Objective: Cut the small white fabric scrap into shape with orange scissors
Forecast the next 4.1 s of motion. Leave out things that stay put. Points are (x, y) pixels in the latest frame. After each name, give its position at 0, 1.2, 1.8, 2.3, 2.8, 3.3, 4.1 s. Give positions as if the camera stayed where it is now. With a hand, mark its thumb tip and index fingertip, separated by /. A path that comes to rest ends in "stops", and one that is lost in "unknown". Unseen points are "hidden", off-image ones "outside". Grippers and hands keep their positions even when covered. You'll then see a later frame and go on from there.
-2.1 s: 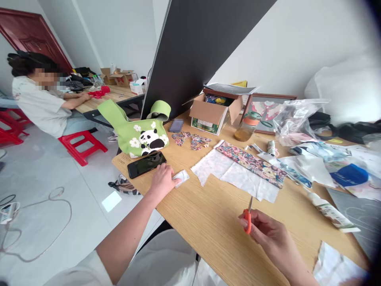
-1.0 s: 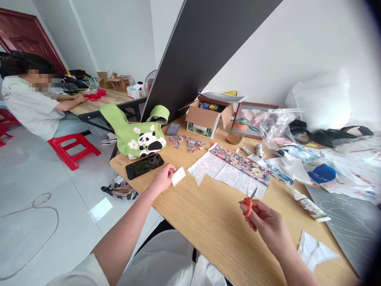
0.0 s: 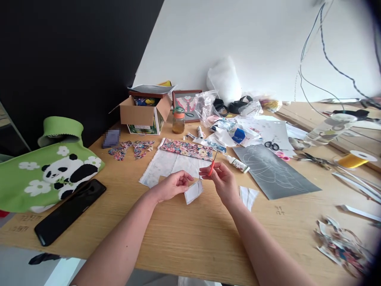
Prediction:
orange-handled scissors: (213, 166) (200, 176) (203, 174) (200, 179) (195, 184) (188, 190) (189, 188)
small white fabric scrap: (193, 191) (193, 190) (191, 187) (179, 170) (176, 167) (179, 169) (180, 171)
left hand: (191, 189)/(193, 182) (192, 186)/(192, 179) (193, 187)/(189, 183) (181, 169)/(178, 168) (178, 167)/(173, 166) (181, 169)/(177, 167) (184, 173)/(179, 166)
right hand: (208, 167)/(208, 170) (198, 178)/(203, 172) (201, 175)/(205, 172) (195, 182)/(197, 180) (189, 188)/(190, 187) (185, 193)/(188, 197) (186, 189)/(191, 197)

